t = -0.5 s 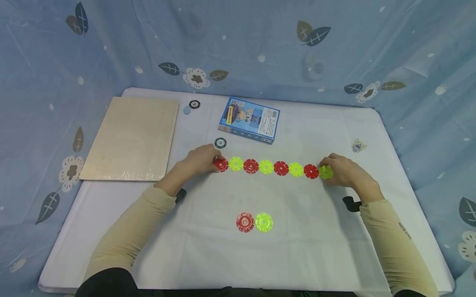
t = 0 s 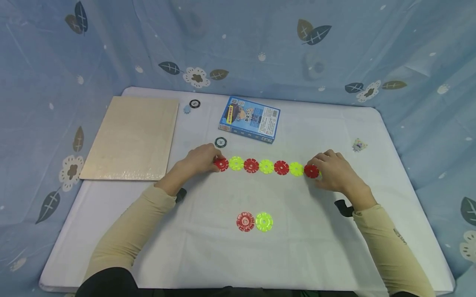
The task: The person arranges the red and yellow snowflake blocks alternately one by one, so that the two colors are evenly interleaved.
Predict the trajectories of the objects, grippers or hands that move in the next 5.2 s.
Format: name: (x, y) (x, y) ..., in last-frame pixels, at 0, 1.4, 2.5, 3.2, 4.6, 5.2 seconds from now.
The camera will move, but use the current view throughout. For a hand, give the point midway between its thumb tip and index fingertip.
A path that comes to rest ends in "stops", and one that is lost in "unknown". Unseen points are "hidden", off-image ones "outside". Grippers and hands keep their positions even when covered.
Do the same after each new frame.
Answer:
red snowflake block: (245, 221) (244, 224) (262, 208) (333, 179) (341, 173) (342, 174)
right hand: (315, 174) (242, 231) (262, 214) (332, 183) (338, 176) (299, 190)

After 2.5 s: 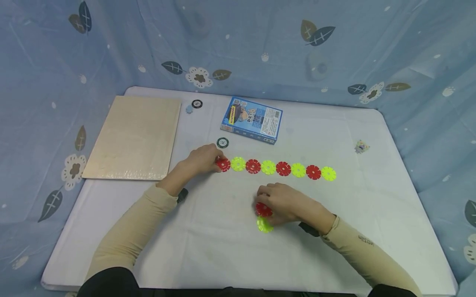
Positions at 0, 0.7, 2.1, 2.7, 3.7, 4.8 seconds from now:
red snowflake block: (264, 209) (335, 181) (344, 175) stops
yellow snowflake block: (265, 224) (265, 224) (265, 224) (265, 224) (265, 225) (286, 209)
right hand: (263, 215) (334, 185) (341, 177) (301, 192) (263, 232) (286, 215)

